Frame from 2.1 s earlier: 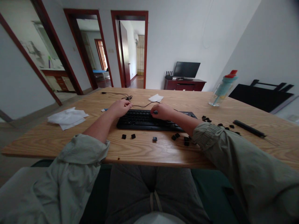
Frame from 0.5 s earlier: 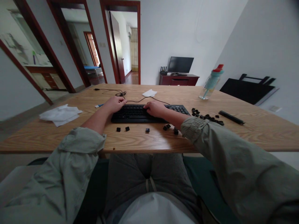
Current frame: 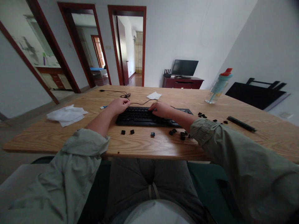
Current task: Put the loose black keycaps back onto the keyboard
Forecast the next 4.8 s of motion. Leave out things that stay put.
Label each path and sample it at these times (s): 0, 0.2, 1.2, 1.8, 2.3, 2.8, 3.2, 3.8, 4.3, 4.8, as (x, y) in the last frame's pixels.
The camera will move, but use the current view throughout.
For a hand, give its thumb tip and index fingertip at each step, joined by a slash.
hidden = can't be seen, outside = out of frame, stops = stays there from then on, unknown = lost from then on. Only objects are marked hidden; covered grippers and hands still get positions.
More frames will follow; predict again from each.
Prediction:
left hand: (132, 103)/(130, 106) (131, 103)/(130, 106) (131, 103)/(130, 105) (131, 103)/(130, 106) (131, 103)/(130, 105) (131, 104)/(130, 106) (137, 107)/(135, 109) (149, 113)/(148, 111) (152, 115)/(149, 113) (141, 102)/(139, 103)
right hand: (154, 112)/(149, 111) (152, 112)/(149, 111) (151, 111)/(150, 111) (151, 112)/(150, 110) (152, 113)/(149, 112) (153, 114)/(148, 112) (153, 114)/(148, 112) (177, 111)/(170, 109) (195, 132)/(187, 131) (179, 132)/(177, 130)

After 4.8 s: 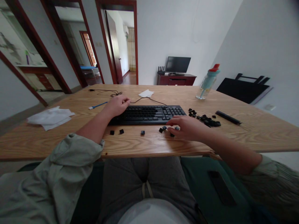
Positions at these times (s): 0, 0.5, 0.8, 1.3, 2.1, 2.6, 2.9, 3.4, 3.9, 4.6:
black keycap: (164, 128) (164, 128) (164, 128) (163, 126) (149, 107) stops
left hand: (130, 101)/(130, 102) (124, 98)/(123, 101) stops
right hand: (169, 129)/(167, 127) (164, 131)/(159, 129) (169, 130)/(164, 127) (166, 128)/(160, 127) (146, 110)/(145, 110) stops

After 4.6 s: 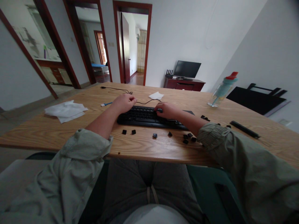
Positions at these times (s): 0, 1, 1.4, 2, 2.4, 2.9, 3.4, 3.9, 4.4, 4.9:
black keycap: (205, 144) (205, 144) (205, 144) (205, 144) (205, 143) (174, 106) (158, 106) (154, 108) (154, 109) hidden
left hand: (136, 100)/(135, 102) (142, 105)/(141, 108) (156, 114)/(155, 110) (195, 144)/(198, 139) (204, 144)/(206, 144) (185, 109)/(185, 110) (160, 110)/(162, 107) (157, 111)/(158, 109) (157, 111)/(156, 110) (156, 112)/(156, 112)
right hand: (158, 113)/(154, 111) (168, 104)/(162, 100) (193, 193)/(185, 179) (176, 192)/(178, 173) stops

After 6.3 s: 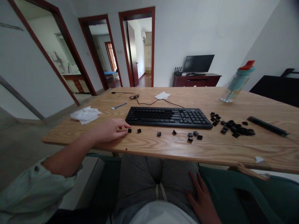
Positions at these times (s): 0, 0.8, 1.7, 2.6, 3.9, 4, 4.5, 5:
black keycap: (139, 131) (139, 131) (145, 137) stops
left hand: (128, 131)/(130, 129) (130, 130)/(133, 128) (146, 140)/(145, 137) (146, 138)/(144, 135) (144, 139)/(146, 133) (142, 139)/(146, 133) (144, 138)/(143, 132) (144, 138)/(143, 134)
right hand: (188, 189)/(190, 174) (188, 188)/(190, 173) (188, 188)/(189, 173) (212, 154)/(203, 145) (200, 138)/(197, 136) (200, 138)/(197, 136) (201, 141)/(201, 138) (195, 138)/(190, 133)

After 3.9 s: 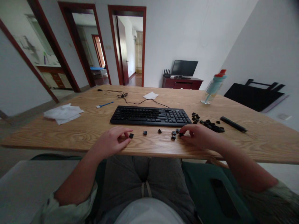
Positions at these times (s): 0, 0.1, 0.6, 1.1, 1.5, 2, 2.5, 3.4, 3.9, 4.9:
left hand: (130, 139)/(132, 133) (128, 140)/(132, 132) (129, 138)/(129, 132) (130, 138)/(129, 134) (130, 137)/(129, 134) (130, 138)/(129, 135) (129, 138)/(129, 135) (123, 141)/(128, 137) (119, 181)/(119, 171) (119, 181)/(119, 171)
right hand: (182, 136)/(180, 135) (183, 137)/(180, 134) (183, 138)/(183, 136) (178, 136)/(174, 132) (176, 138)/(172, 136) (177, 138)/(171, 136) (161, 133)/(158, 132) (168, 136)/(164, 132) (226, 131)/(220, 126) (206, 129)/(204, 125)

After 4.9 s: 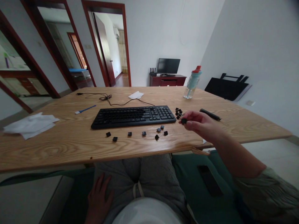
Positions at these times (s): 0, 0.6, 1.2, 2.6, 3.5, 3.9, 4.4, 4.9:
black keycap: (184, 121) (176, 128) (175, 131) stops
black keycap: hidden hidden (184, 123) (183, 122) (187, 130) stops
black keycap: hidden hidden hidden hidden hidden (199, 121) (196, 120) (181, 124)
right hand: (184, 124)/(183, 120) (177, 128)/(173, 128) (184, 122)/(180, 123) (181, 120)/(181, 126) (189, 119)/(189, 120) (197, 124)/(198, 123) (193, 118)/(194, 123) (179, 123)/(181, 126)

